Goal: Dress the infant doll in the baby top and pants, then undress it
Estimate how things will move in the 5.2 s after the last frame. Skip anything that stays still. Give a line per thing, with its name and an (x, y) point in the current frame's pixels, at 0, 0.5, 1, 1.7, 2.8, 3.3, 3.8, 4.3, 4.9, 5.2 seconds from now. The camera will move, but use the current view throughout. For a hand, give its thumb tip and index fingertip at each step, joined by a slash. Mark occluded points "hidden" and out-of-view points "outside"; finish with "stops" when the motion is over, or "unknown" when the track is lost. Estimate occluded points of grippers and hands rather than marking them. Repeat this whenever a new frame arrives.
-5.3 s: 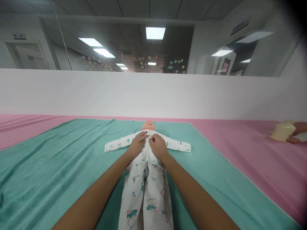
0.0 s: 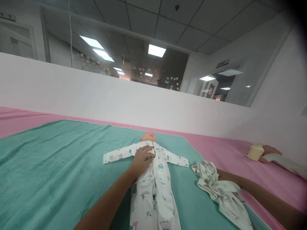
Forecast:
white baby top with teal print: (153, 158) (151, 156) (153, 157) (155, 158) (155, 158) (153, 155) (155, 157) (152, 157) (130, 166) (126, 168)
left hand: (151, 158)/(156, 159) (150, 158)/(155, 160) (151, 159)/(156, 161) (152, 157)/(157, 160) (152, 159)/(156, 164) (139, 154)/(140, 155) (115, 154)/(117, 152) (102, 160)/(106, 159) (137, 157)/(138, 147) (133, 156)/(134, 146)

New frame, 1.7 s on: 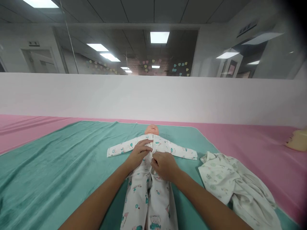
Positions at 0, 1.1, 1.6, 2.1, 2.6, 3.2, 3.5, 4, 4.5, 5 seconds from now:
infant doll with white body: (152, 130) (152, 130) (152, 130) (152, 130) (152, 130) (152, 130) (150, 131) (152, 129) (156, 132) (158, 130)
white baby top with teal print: (152, 151) (151, 151) (150, 148) (153, 150) (152, 150) (129, 160) (127, 162) (130, 163) (132, 163) (135, 160)
left hand: (148, 150)/(154, 153) (148, 152)/(152, 157) (134, 148)/(136, 149) (114, 148)/(116, 146) (104, 154)/(108, 153) (135, 150)/(137, 141) (133, 150)/(134, 140) (131, 150)/(131, 141) (130, 150)/(126, 149) (127, 151)/(124, 149)
right hand: (154, 159)/(157, 164) (155, 153)/(159, 161) (167, 149)/(171, 155) (190, 157)/(195, 164) (196, 158)/(199, 164) (150, 146)/(147, 139) (134, 146)/(135, 144) (137, 147)/(134, 142) (132, 151)/(135, 144) (133, 144)/(139, 139)

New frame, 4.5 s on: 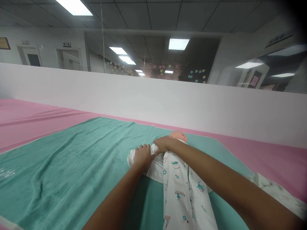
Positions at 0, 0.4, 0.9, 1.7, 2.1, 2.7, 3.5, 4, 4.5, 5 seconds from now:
infant doll with white body: (178, 137) (182, 136) (182, 137) (177, 138) (177, 138) (177, 138) (177, 137) (170, 137) (168, 135) (180, 139)
white baby top with teal print: (155, 167) (159, 165) (160, 166) (153, 165) (152, 165) (199, 170) (197, 170) (196, 172) (194, 172) (199, 175)
left hand: (154, 153)/(150, 151) (150, 154)/(147, 151) (154, 153)/(153, 144) (147, 153)/(143, 152) (148, 153)/(144, 152) (156, 149)/(151, 145) (195, 168)/(194, 149) (196, 161)/(195, 158) (186, 151)/(188, 150) (199, 155)/(200, 151)
right hand: (157, 154)/(158, 147) (159, 148)/(164, 143) (159, 149)/(163, 144) (165, 147)/(164, 143) (192, 151)/(185, 144) (227, 158)/(221, 161) (219, 162)/(219, 163) stops

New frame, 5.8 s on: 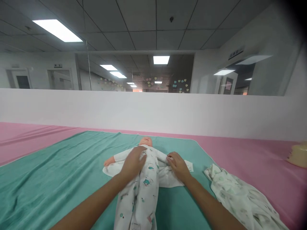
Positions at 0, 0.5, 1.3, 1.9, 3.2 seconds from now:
infant doll with white body: (146, 144) (130, 146) stops
white baby pants with teal print: (140, 195) (136, 183) (135, 188) (134, 196) outside
left hand: (146, 156)/(148, 150) (132, 157)/(133, 150) (133, 160)/(131, 161) (127, 184)/(125, 177) outside
right hand: (169, 159)/(167, 157) (153, 168)/(161, 146) (150, 168)/(153, 156) (151, 181)/(156, 181) outside

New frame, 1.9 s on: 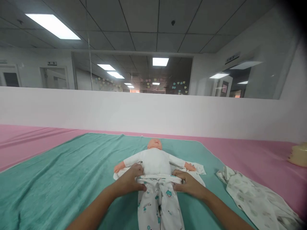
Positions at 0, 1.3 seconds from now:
white baby pants with teal print: (159, 204) outside
left hand: (146, 191)/(142, 183) outside
right hand: (173, 187)/(176, 187) outside

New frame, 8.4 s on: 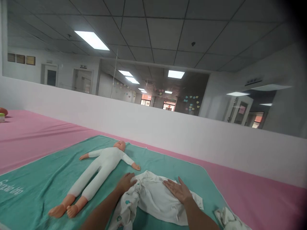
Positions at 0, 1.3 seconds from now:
white baby pants with teal print: (126, 208) (124, 226)
left hand: (135, 178)/(135, 174) (138, 171)/(137, 174)
right hand: (179, 177)/(168, 180) (173, 188)/(171, 188)

